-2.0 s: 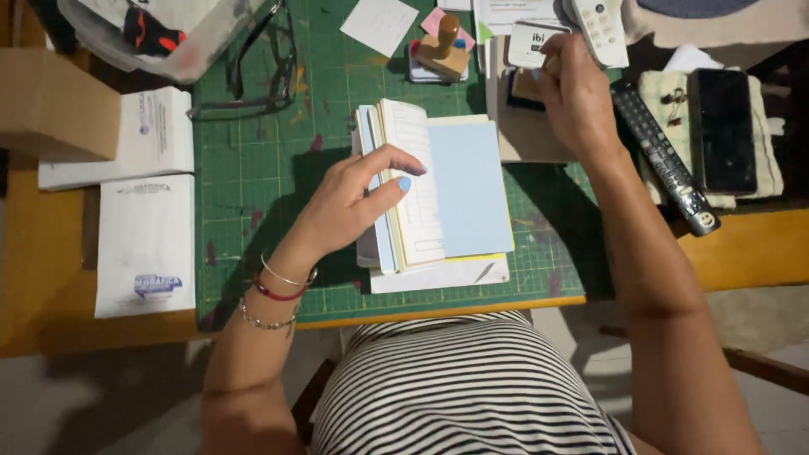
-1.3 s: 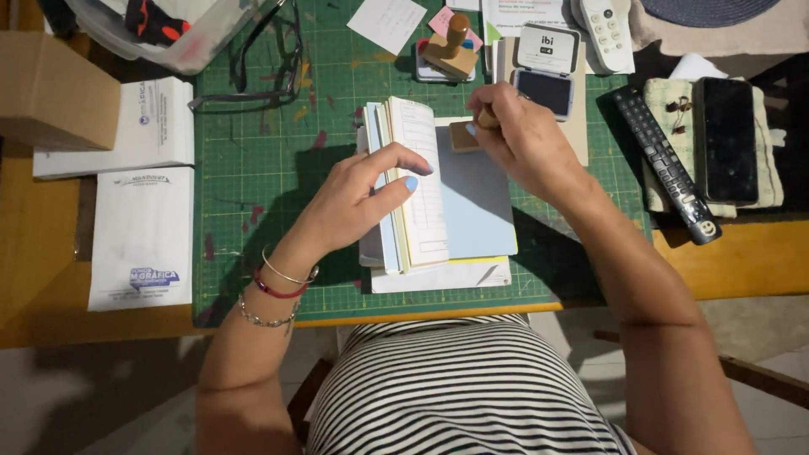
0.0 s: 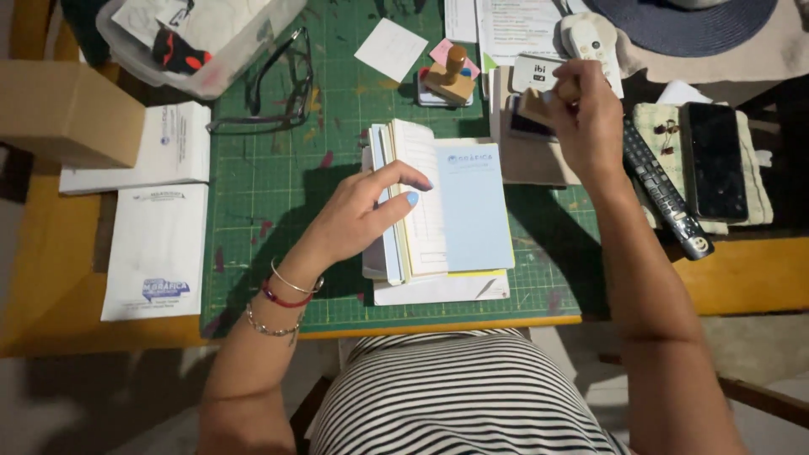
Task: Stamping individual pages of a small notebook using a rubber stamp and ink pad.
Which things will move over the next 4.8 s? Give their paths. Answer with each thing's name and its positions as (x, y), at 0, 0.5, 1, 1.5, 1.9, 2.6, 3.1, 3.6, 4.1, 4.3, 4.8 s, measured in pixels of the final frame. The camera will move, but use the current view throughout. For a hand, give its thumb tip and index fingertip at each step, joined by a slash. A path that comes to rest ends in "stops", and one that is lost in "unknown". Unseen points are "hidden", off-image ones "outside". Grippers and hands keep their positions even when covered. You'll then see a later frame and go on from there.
left hand: (406, 199)/(426, 191) (406, 200)/(425, 190) (409, 200)/(426, 188) (409, 199)/(425, 189) (410, 199)/(426, 189) (408, 199)/(424, 190) (410, 199)/(426, 188) (406, 197)/(423, 157) (399, 191)/(421, 168) (405, 192)/(420, 173) (406, 195)/(430, 195)
right hand: (550, 95)/(560, 74) (523, 119)/(531, 87) (486, 166)/(486, 141) (483, 186)/(496, 148) (483, 181)/(496, 150) (482, 182)/(488, 155) (486, 178)/(481, 179) (468, 223)/(431, 180) (461, 231)/(431, 179) (460, 233)/(430, 182) (557, 94)/(568, 67)

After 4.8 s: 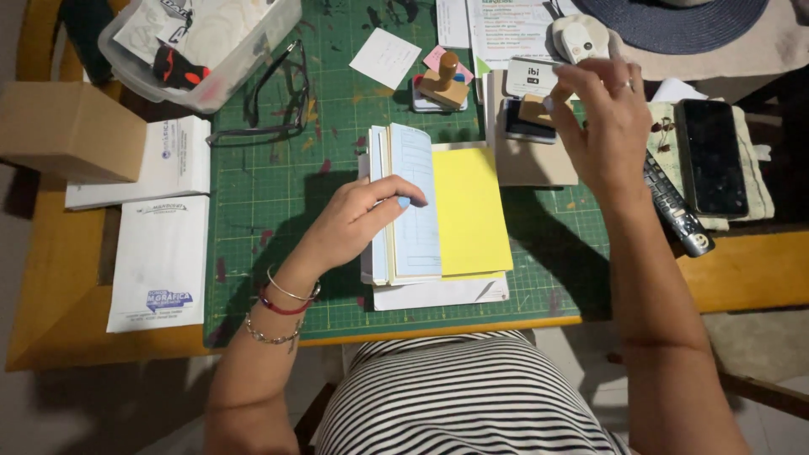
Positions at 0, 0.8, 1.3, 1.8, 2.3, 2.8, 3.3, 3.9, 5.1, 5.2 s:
wooden rubber stamp: (544, 109) (535, 110) (536, 110) (538, 110) (540, 104) (539, 106) (541, 105) (533, 106) (512, 118) (482, 142)
right hand: (548, 96)/(558, 69) (545, 106)/(543, 78) (550, 107)/(545, 73) (554, 106)/(550, 72) (555, 101)/(555, 68) (553, 102)/(556, 63) (557, 102)/(557, 62) (553, 96)/(548, 59) (518, 121)/(515, 87) (495, 141)/(487, 106)

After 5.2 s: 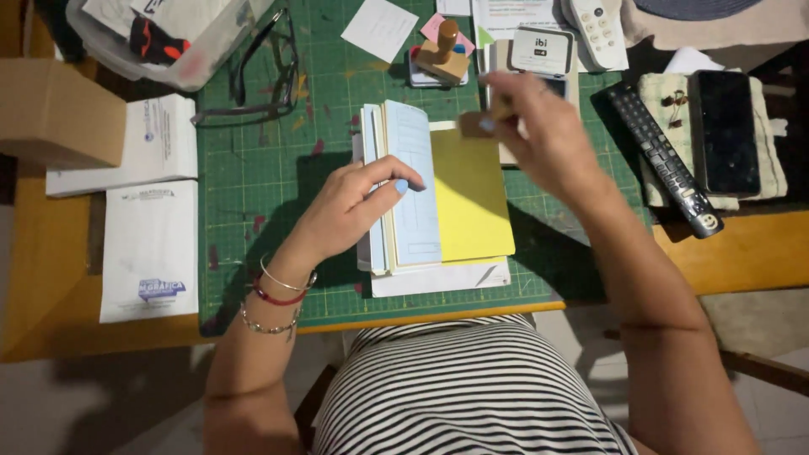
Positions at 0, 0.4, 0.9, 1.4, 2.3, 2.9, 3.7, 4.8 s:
wooden rubber stamp: (485, 119) (465, 136) (465, 138) (552, 80) stops
left hand: (397, 184)/(421, 187) (399, 184)/(421, 187) (399, 185)/(423, 184) (401, 184)/(423, 188) (397, 190)/(421, 189) (399, 189)/(423, 189) (397, 189)/(420, 190) (392, 187)/(422, 137)
right hand: (500, 118)/(491, 79) (477, 131)/(461, 99) (466, 136)/(455, 103) (563, 72)/(565, 40) (493, 204)/(482, 162) (475, 178)/(487, 124) (478, 177)/(476, 140) (453, 236)/(426, 179)

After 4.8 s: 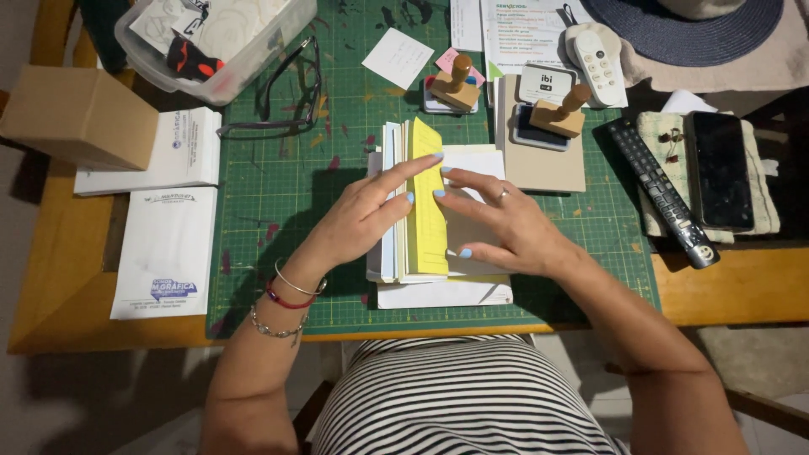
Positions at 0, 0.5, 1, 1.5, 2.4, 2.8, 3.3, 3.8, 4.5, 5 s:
wooden rubber stamp: (560, 114) (560, 114) (560, 114) (560, 114) (554, 114) (553, 116) (550, 112) (549, 115) (553, 114) (544, 116)
left hand: (406, 201)/(436, 156) (403, 200)/(428, 176) (422, 204)/(428, 184) (412, 203)/(432, 193) (412, 204)/(428, 199) stops
right hand: (460, 250)/(437, 196) (460, 251)/(438, 197) (457, 252)/(437, 199) (495, 191)/(493, 138) (572, 104)/(568, 72) (569, 109)/(568, 74) (568, 106)/(571, 75) (569, 106)/(566, 75) (569, 107)/(569, 75) (554, 112)/(555, 86)

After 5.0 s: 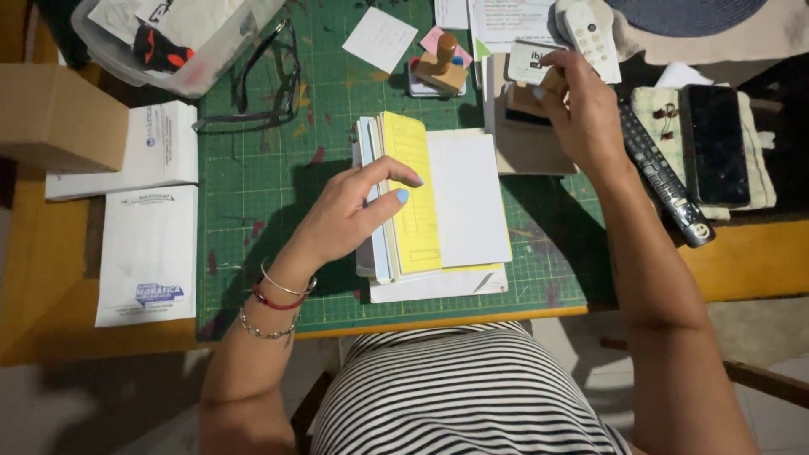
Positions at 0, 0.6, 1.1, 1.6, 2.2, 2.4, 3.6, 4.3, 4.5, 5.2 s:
wooden rubber stamp: (533, 97) (465, 143) (462, 146) (495, 122) (545, 99) (545, 98) (552, 98) stops
right hand: (544, 93)/(545, 64) (477, 141)/(465, 109) (470, 146)/(461, 112) (506, 125)/(504, 85) (548, 98)/(559, 56) (536, 98)/(559, 50) (479, 179)/(489, 144) outside/(535, 440) (550, 378)/(499, 332) (465, 192)/(480, 144)

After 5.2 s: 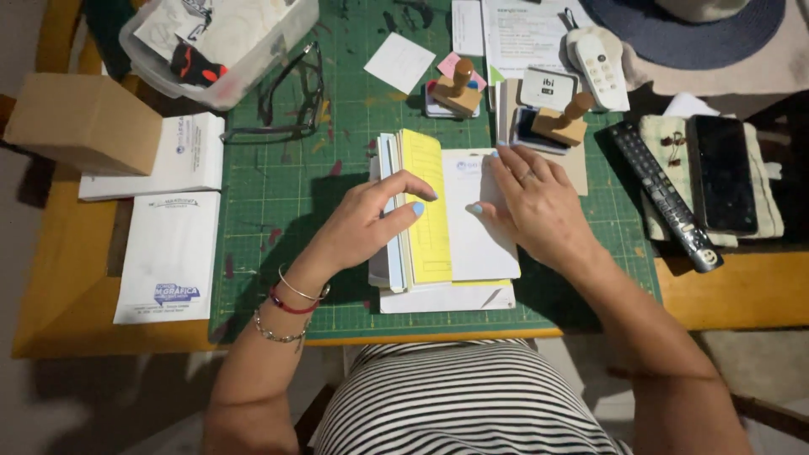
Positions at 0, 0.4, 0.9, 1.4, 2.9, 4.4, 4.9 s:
wooden rubber stamp: (562, 123) (562, 123) (562, 123) (562, 123) (551, 117) (473, 164) (468, 165)
left hand: (414, 212)/(429, 201) (418, 212)/(433, 203) (416, 214)/(433, 204) (416, 210)/(435, 179) (414, 208)/(437, 212) stops
right hand: (477, 208)/(492, 162) (480, 204)/(492, 167) (482, 202)/(493, 165) (494, 237)/(462, 202) (564, 110)/(566, 86) (477, 166)/(474, 141) (472, 168)/(472, 151)

